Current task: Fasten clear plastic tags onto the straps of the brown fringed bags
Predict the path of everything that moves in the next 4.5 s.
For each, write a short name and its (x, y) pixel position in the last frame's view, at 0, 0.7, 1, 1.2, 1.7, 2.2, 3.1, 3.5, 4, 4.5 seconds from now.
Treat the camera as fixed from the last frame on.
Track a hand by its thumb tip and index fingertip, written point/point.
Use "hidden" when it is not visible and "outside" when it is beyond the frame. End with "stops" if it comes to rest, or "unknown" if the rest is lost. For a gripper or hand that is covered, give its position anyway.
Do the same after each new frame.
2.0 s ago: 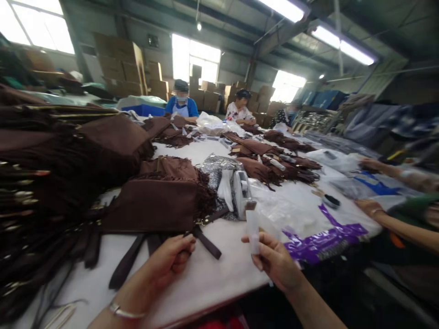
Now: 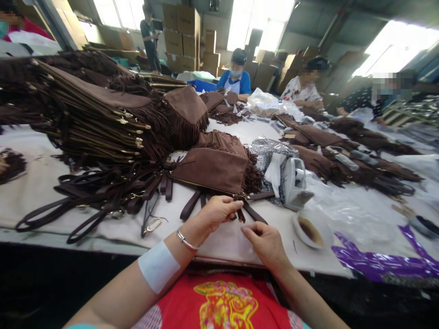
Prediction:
clear plastic tag: (237, 228) (238, 228) (238, 228) (238, 228) (237, 228) (237, 230) (236, 230) (233, 225) (230, 222) (230, 217)
left hand: (245, 203)/(236, 210) (248, 199)/(240, 209) (248, 200)/(239, 210) (246, 201)/(239, 210) (241, 201)/(236, 211) (240, 200)/(236, 211) (239, 203)/(236, 214) (233, 206)/(232, 214) (226, 210)/(228, 215) (231, 205)/(232, 215)
right hand: (244, 228)/(245, 237) (244, 227)/(245, 235) (244, 227)/(245, 235) (244, 227)/(247, 236) (246, 227)/(249, 237) (247, 228)/(250, 237) (244, 226)/(243, 228) (237, 209)/(233, 217) (234, 214)/(238, 225) (232, 206)/(238, 215)

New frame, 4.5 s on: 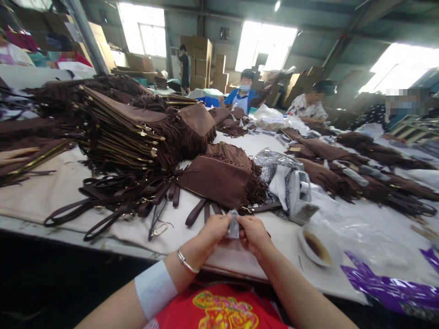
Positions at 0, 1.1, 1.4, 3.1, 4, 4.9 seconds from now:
brown fringed bag: (218, 181) (219, 182) (219, 184) (216, 186) (215, 185) (214, 190)
left hand: (235, 214)/(236, 225) (240, 213)/(238, 222) (233, 219)/(234, 227) (234, 220)/(232, 232) (235, 222)/(233, 232) (227, 233)/(228, 238)
right hand: (236, 215)/(242, 224) (246, 219)/(244, 220) (238, 224)/(232, 222) (336, 202)/(332, 206) (315, 214)/(313, 218) (228, 227)/(234, 237)

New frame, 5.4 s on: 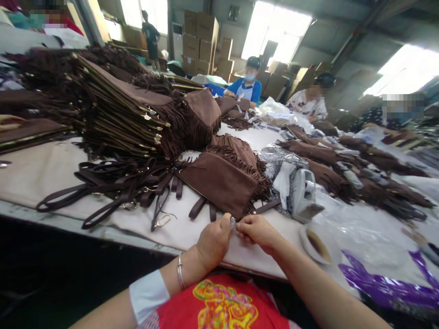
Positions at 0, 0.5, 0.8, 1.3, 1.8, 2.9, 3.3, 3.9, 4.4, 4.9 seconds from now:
brown fringed bag: (219, 184) (222, 184) (223, 185) (224, 188) (222, 187) (222, 184) (223, 182) (263, 153) (261, 156) (254, 153)
clear plastic tag: (233, 223) (232, 225) (231, 224) (231, 230) (232, 227) (236, 224) (229, 223) (232, 186) stops
left hand: (229, 227)/(231, 220) (232, 228)/(236, 218) (233, 226)/(234, 227) (237, 233)/(233, 236) (234, 228)/(232, 236) (240, 228)/(238, 237) (229, 202)/(230, 206) (269, 151)/(259, 147) (260, 207)/(258, 216) (254, 202)/(253, 206)
right hand: (236, 226)/(242, 233) (239, 231)/(238, 229) (239, 232)/(239, 224) (240, 234)/(240, 226) (240, 230)/(241, 228) unknown

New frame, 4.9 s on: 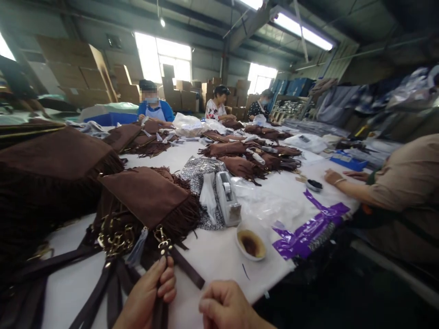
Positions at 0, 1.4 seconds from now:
brown fringed bag: (147, 195) (127, 211)
left hand: (168, 259)/(170, 263) (164, 281)/(169, 281)
right hand: (200, 306)/(201, 315) outside

